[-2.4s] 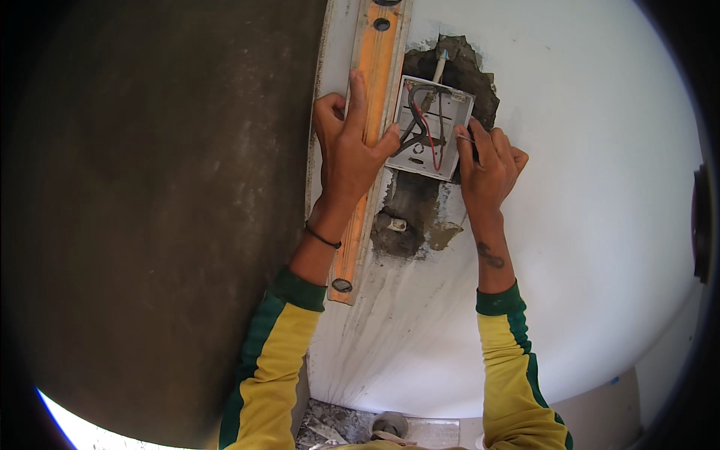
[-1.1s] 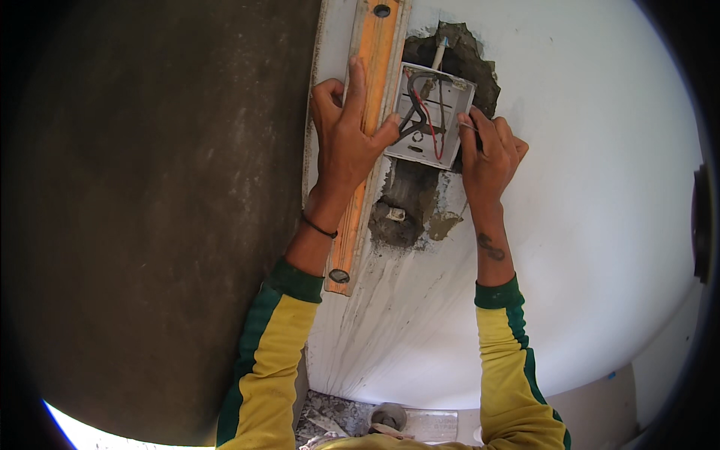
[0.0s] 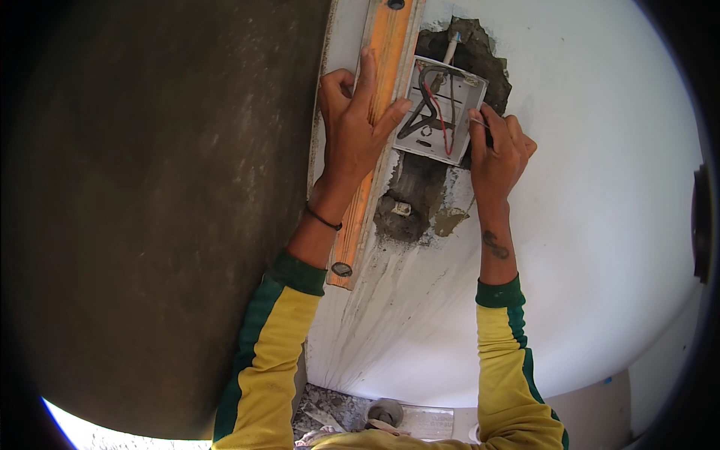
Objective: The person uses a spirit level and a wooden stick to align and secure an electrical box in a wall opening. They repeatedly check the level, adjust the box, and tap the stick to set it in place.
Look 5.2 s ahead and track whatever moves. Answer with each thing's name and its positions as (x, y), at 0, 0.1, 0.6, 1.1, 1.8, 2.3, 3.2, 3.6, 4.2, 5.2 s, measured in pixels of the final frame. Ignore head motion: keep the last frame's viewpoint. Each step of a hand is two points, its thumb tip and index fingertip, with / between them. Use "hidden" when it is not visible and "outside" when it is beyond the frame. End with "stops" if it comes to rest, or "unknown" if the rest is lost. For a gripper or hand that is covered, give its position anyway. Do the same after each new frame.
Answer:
orange spirit level: (372, 133) (372, 132) (373, 132) (373, 132) (373, 132) (373, 124) (372, 121) (369, 122) (368, 120) (360, 173)
small metal nail: (478, 123) (478, 122) (480, 123) (481, 123) (481, 123) (497, 120) hidden hidden (417, 162) hidden
left hand: (407, 107)/(367, 52) (407, 107)/(368, 53) (409, 110)/(370, 54) (408, 109)/(372, 53) (409, 109)/(371, 53) (407, 108)/(368, 53) (404, 108)/(368, 55) (404, 107)/(370, 52) (385, 97)/(358, 52) (397, 90)/(364, 41)
right hand: (470, 115)/(480, 110) (469, 115)/(480, 110) (472, 117)/(480, 109) (473, 116)/(481, 110) (474, 117)/(482, 110) (484, 121)/(497, 104) (446, 10)/(449, 20) (445, 29)/(446, 33) (429, 173)/(430, 167) (395, 179)/(390, 175)

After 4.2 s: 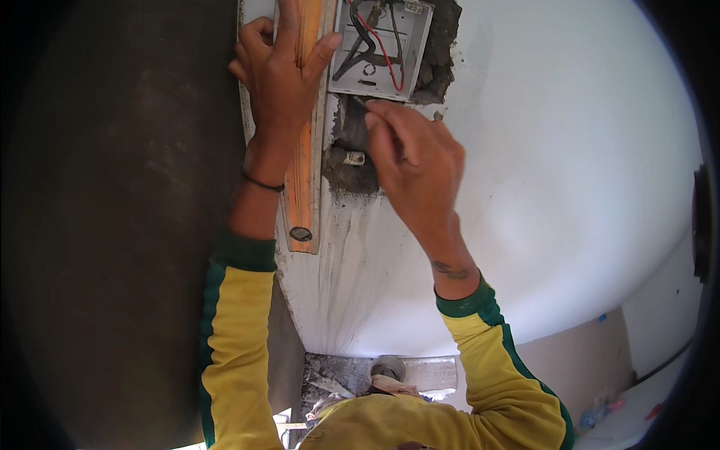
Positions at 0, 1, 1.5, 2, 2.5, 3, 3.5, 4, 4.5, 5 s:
orange spirit level: (304, 67) (303, 127) (303, 130) (306, 120) (307, 82) (306, 82) (303, 84) (285, 94) (399, 217) (506, 275)
small metal nail: (360, 102) hidden hidden (365, 188) (491, 153) (486, 155) (488, 151) (491, 150) hidden hidden
left hand: (320, 40)/outside (331, 30)/outside (333, 29)/outside (331, 36)/outside (347, 48)/outside (340, 45)/outside (331, 40)/(279, 2) (311, 75)/(249, 35) (418, 255)/(352, 186) (503, 307)/(482, 245)
right hand: (377, 113)/(377, 106) (344, 127)/(338, 123) (346, 111)/(343, 110) (380, 209)/(374, 192) (495, 162)/(493, 159) (489, 163)/(489, 159) (490, 159)/(490, 156) (491, 158)/(493, 155) (484, 215)/(476, 211) (445, 363)/(459, 320)

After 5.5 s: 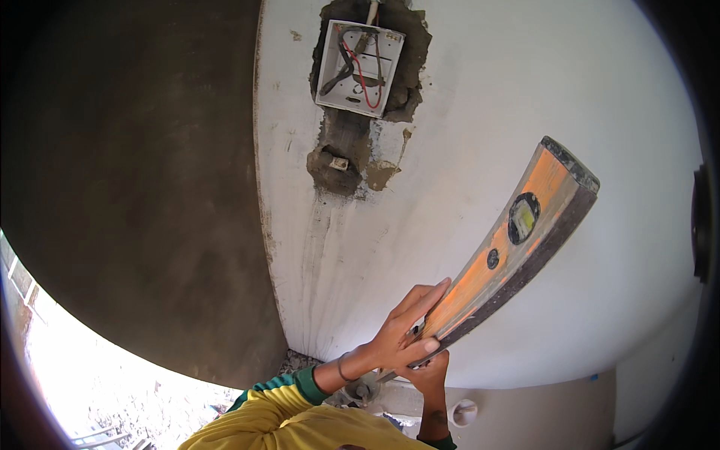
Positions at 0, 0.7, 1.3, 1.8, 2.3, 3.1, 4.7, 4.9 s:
orange spirit level: (456, 315) (374, 343) (285, 426) outside outside (387, 374) (458, 222) (460, 222)
left hand: (437, 350)/(440, 279) (360, 371)/(347, 318) (299, 435)/(278, 408) outside outside (376, 395)/(376, 393) (384, 214)/(396, 175) (385, 215)/(387, 178)
right hand: (389, 365)/(408, 338) (361, 359)/(366, 335) (379, 391)/(381, 384) (396, 384)/(399, 384) (377, 383)/(382, 384) (395, 375)/(386, 359) (493, 258)/(535, 219) (495, 259)/(534, 223)

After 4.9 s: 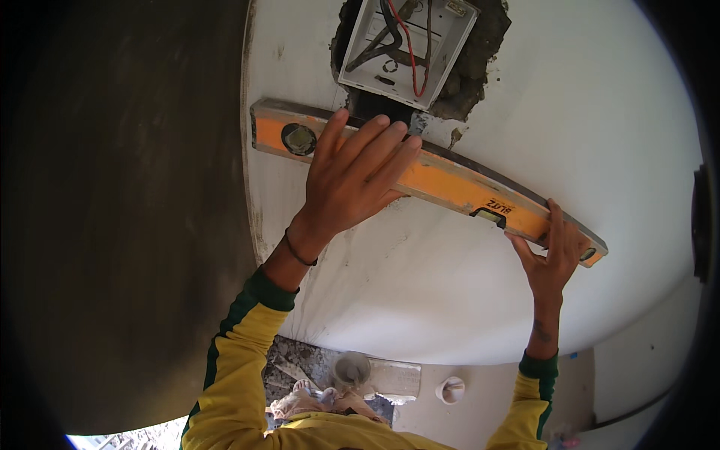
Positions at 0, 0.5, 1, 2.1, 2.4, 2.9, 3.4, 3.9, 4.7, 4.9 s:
orange spirit level: (481, 196) (486, 195) (484, 193) (488, 194) (489, 191) (492, 190) (496, 182) (443, 142) (486, 130) (484, 127)
left hand: (399, 186)/(412, 144) (356, 173)/(310, 123) (357, 169)/(308, 118) (351, 168)/(304, 106) (351, 163)/(303, 105) (341, 146)/(301, 103) (340, 130)/(299, 89) (334, 107)/(297, 66) (343, 90)/(308, 51) (340, 87)/(307, 52)
right hand: (509, 235)/(552, 200) (511, 233)/(555, 196) (517, 234)/(560, 202) (507, 228)/(556, 199) (507, 227)/(557, 196) (501, 227)/(555, 195) (502, 215)/(558, 195) (505, 196)/(567, 179) (509, 182)/(568, 163) (506, 177)/(565, 157)

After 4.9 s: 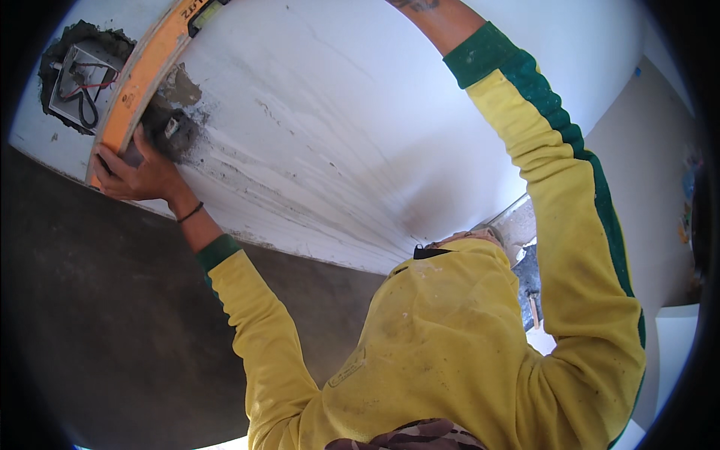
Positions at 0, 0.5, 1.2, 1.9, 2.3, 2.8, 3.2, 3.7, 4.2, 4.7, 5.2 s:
orange spirit level: (186, 16) (214, 8) (212, 10) (161, 54) (174, 36) (241, 17) (403, 186) (410, 342) outside (433, 428) (460, 421)
left hand: (136, 124)/(101, 146) (158, 124)/(113, 145) (154, 126)/(116, 146) (140, 119)/(102, 143) (140, 121)/(102, 144) (178, 135)/(127, 167) (375, 238)/(327, 204) (405, 383)/(349, 364) outside (422, 416)/(417, 432) (443, 412)/(433, 428)
right hand: outside outside outside outside outside outside (462, 186)/(453, 141) (453, 297)/(426, 280) (425, 270)/(432, 261) (453, 291)/(454, 289) (427, 346)/(434, 339)

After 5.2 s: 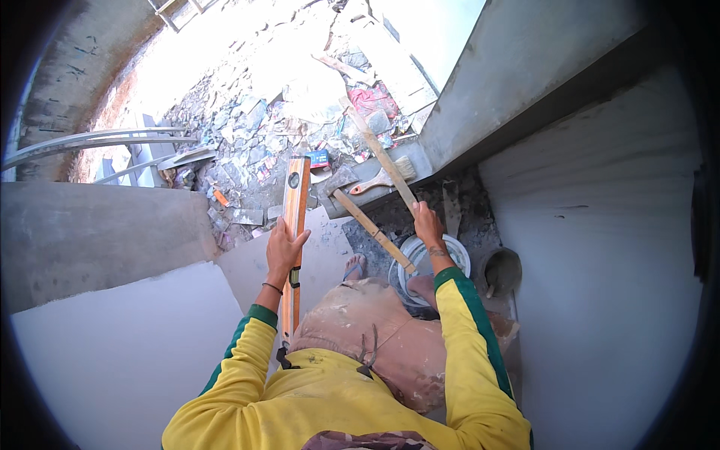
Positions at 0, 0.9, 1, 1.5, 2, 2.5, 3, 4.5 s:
orange spirit level: (292, 259) (364, 172) (376, 172) (405, 172) (406, 171) (407, 169) (410, 160) (419, 157)
long pale wooden stick: (394, 174) (460, 271) (454, 275) (443, 290) (432, 285) (439, 282) (439, 281) (434, 276)
left hand: (308, 232)/(279, 216) (385, 205)/(411, 197) (398, 204)/(419, 200) (420, 209)/(430, 208) (418, 204)/(436, 204) (416, 201)/(425, 203) (422, 187)/(436, 188) (334, 202)/(328, 203)
right hand: (415, 203)/(420, 210) (459, 391)/(458, 382) (449, 392)/(448, 384) (430, 399)/(427, 391) (431, 390)/(428, 385) (434, 390)/(430, 385) (434, 389)/(430, 386) (440, 384)/(437, 380)

